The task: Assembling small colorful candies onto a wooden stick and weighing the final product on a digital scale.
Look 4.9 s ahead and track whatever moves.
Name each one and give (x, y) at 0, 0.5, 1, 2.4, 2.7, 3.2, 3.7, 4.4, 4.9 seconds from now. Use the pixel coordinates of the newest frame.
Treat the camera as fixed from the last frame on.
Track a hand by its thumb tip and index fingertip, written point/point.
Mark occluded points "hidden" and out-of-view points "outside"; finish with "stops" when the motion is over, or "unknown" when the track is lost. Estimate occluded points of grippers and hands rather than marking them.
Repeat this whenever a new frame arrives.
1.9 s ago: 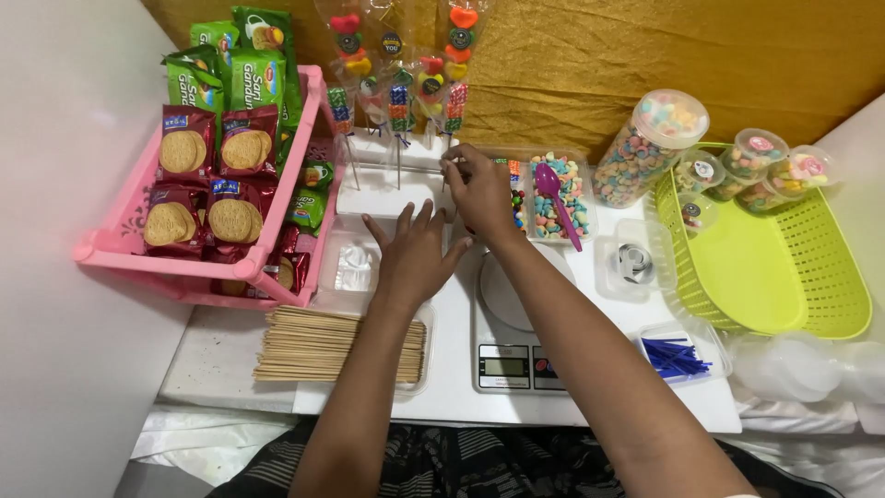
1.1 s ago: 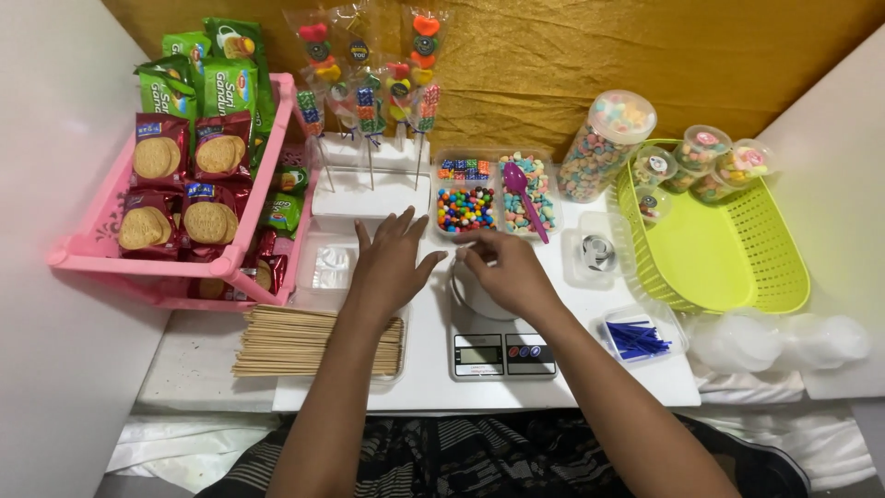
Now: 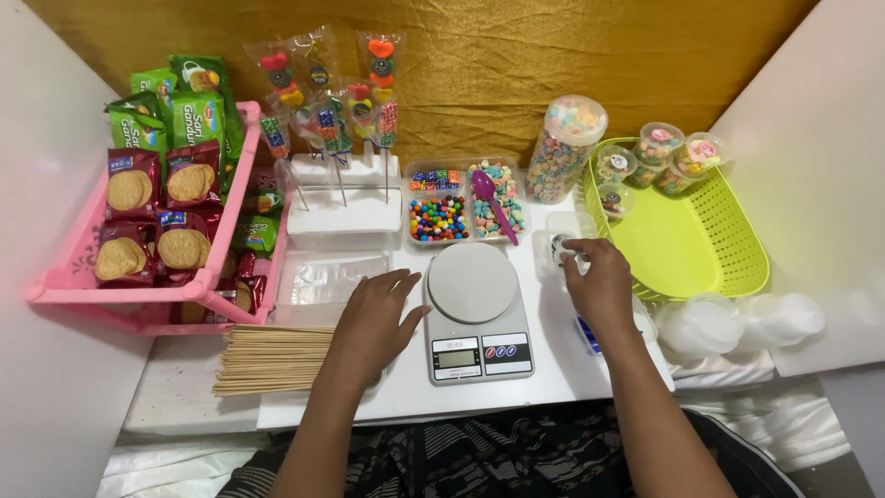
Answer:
wooden skewer: hidden hidden hidden hidden (326, 346) (329, 326) (453, 322) (517, 323) (519, 318)
left hand: (421, 309)/(418, 277) (422, 310)/(419, 277) (421, 309)/(418, 277) (329, 363)/(338, 348) (327, 355)/(336, 355) (323, 329)/(334, 328) (462, 313)/(465, 302) (437, 202)/(444, 189) (439, 182)/(445, 179)
right hand: (570, 258)/(567, 246) (515, 244)/(514, 233) (527, 247)/(520, 234) (519, 268)/(511, 260) (514, 270)/(506, 262) (504, 277)/(496, 266) (474, 284)/(460, 285) (502, 267)/(487, 274) (500, 264)/(483, 269)

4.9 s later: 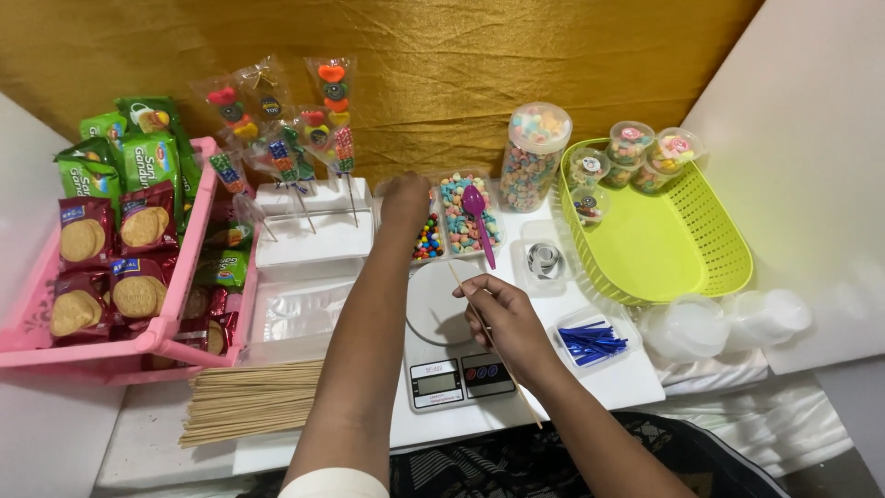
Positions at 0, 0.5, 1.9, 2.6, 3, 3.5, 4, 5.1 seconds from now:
wooden skewer: (494, 344) (492, 344) (494, 344) (494, 339) (496, 336) (502, 333) (507, 407) (492, 422)
orange dotted candy cube: hidden hidden hidden hidden hidden (426, 186) (447, 303) (451, 338)
left hand: (414, 202)/(420, 198) (412, 195)/(410, 196) (421, 196)/(421, 182) (421, 196)/(424, 192) (425, 193)/(424, 184) (430, 191)/(426, 176) (445, 309)/(442, 293) (456, 339)/(455, 327)
right hand: (470, 290)/(453, 296) (468, 291)/(452, 297) (470, 290)/(455, 298) (474, 289)/(460, 296) (477, 285)/(466, 291) (484, 283)/(469, 289) (480, 357)/(464, 369) (469, 375)/(453, 383)

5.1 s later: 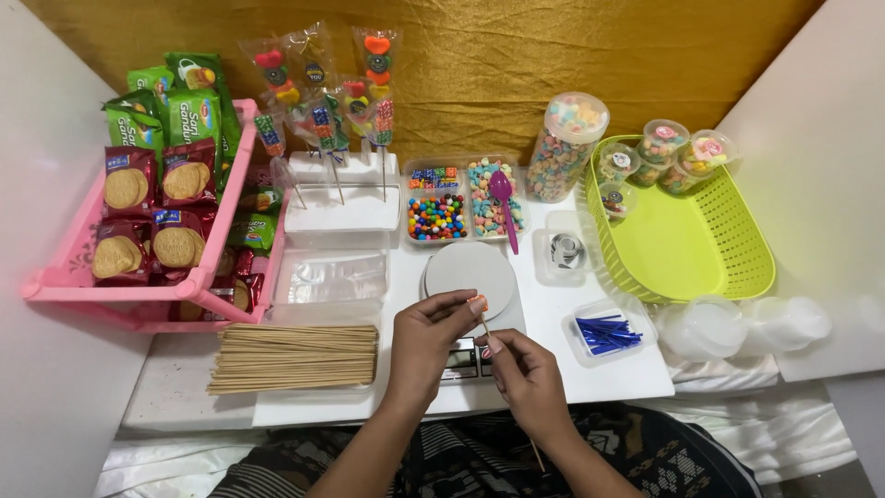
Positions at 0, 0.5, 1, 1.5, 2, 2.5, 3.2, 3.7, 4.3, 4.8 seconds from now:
wooden skewer: (510, 387) (509, 385) (501, 375) (501, 364) (500, 354) (503, 349) (503, 352) (510, 340) stops
orange dotted candy cube: (478, 303) (486, 309) (470, 301) (484, 310) (486, 315) (492, 321) (492, 321) (503, 315) stops
left hand: (484, 303)/(482, 293) (493, 311)/(489, 303) (476, 303)/(472, 294) (492, 317)/(474, 281) (492, 318)/(470, 293) (498, 323)/(475, 302) (498, 324)/(475, 310) (446, 209)/(458, 207) (426, 175)/(434, 171) (470, 168)/(469, 166)
right hand: (491, 341)/(474, 348) (496, 340)/(478, 345) (487, 345)/(472, 352) (493, 341)/(479, 347) (492, 341)/(476, 349) (496, 334)/(486, 362) (497, 336)/(487, 361) (506, 328)/(490, 349) stops

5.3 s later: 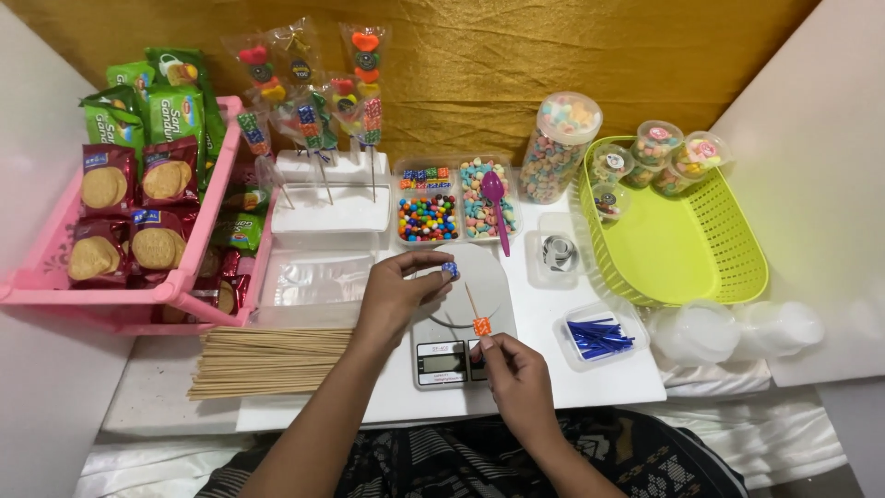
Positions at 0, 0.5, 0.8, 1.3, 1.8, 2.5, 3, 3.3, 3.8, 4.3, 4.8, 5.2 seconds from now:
blue dotted candy cube: (451, 268) (446, 279) (449, 282) (453, 284) (459, 290) (467, 294) (466, 295) (466, 299) (464, 306) (463, 302) (467, 306) (466, 309)
left hand: (454, 274)/(451, 262) (445, 283)/(442, 272) (448, 282)/(445, 273) (454, 286)/(452, 277) (461, 293)/(460, 283) (468, 299)/(467, 290) (467, 300)/(467, 281) (464, 290)/(468, 289) (464, 298)/(466, 297) (463, 294)/(467, 290) (465, 298)/(468, 300) (465, 298)/(467, 305)

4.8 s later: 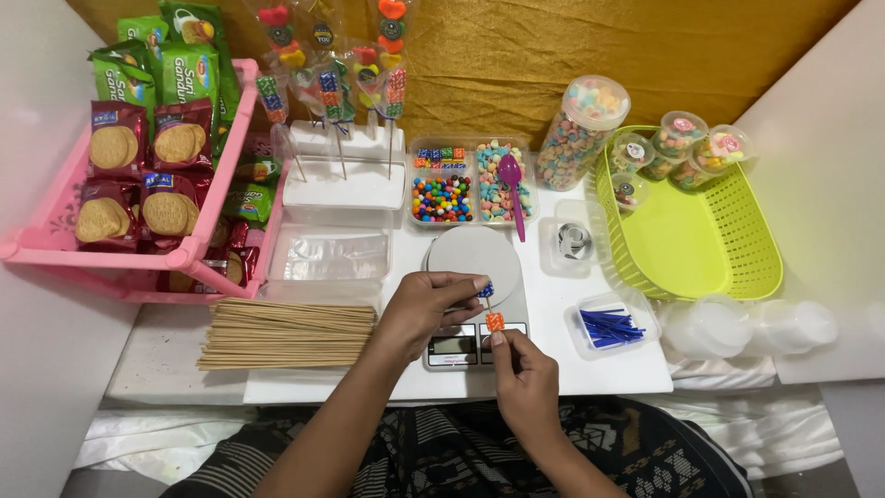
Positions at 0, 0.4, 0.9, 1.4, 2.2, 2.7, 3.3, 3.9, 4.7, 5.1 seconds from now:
wooden skewer: (502, 349) (501, 350) (504, 346) (512, 342) (513, 341) (515, 341) (515, 341) (522, 329) stops
orange dotted candy cube: (495, 322) (494, 322) (496, 318) (505, 316) (509, 316) (510, 315) (510, 309) (516, 303) stops
blue dotted candy cube: (485, 290) (484, 293) (490, 302) (499, 299) (504, 297) (506, 297) (505, 297) (514, 287) stops
left hand: (485, 282)/(486, 285) (485, 282)/(484, 289) (492, 288)/(491, 287) (481, 281)/(491, 277) (508, 305)/(510, 290) (509, 302)/(511, 288) (518, 315)/(514, 298) (430, 175)/(451, 175) (430, 148)/(443, 152) (430, 158)/(443, 154)
right hand: (496, 336)/(482, 348) (495, 338)/(483, 348) (497, 332)/(487, 350) (507, 329)/(489, 346) (508, 330)/(498, 352) (511, 328)/(501, 353) (513, 326)/(504, 357) (518, 317)/(503, 341) (518, 309)/(503, 332) (517, 309)/(502, 333)

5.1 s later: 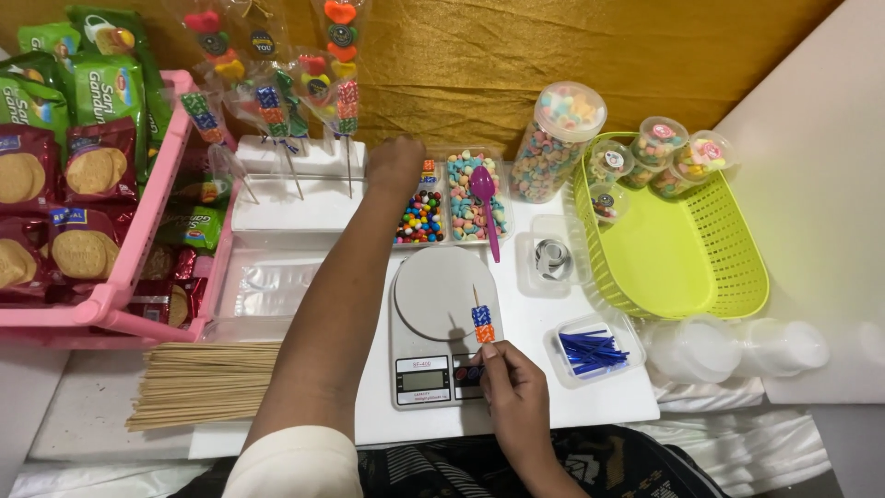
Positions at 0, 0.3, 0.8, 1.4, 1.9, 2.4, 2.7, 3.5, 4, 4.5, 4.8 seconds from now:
wooden skewer: (492, 361) (492, 362) (490, 361) (489, 370) (474, 380) stops
orange dotted candy cube: (485, 333) (484, 334) (482, 333) (481, 341) (463, 351) stops
blue dotted candy cube: (481, 315) (480, 316) (478, 316) (476, 322) (456, 334) stops
green dotted candy cube: hidden hidden (429, 150) (450, 249) (437, 310) (442, 301) (446, 302) (445, 299) (453, 309) (457, 313) (456, 315)
left hand: (396, 173)/(411, 167) (391, 172)/(408, 170) (414, 157)/(434, 144) (438, 255)/(455, 236) (438, 307)/(447, 296) (444, 308)/(442, 286) (448, 299)/(443, 293) (446, 301)/(445, 284) (453, 304)/(453, 297) (460, 317)/(459, 302) (456, 317)/(456, 313)
right hand: (488, 347)/(473, 374) (487, 348)/(473, 374) (485, 348)/(472, 374) (483, 357)/(469, 382) (466, 368)/(459, 394) (467, 368)/(457, 393) (467, 367)/(456, 392) (468, 367)/(455, 395) (470, 369)/(458, 393) stops

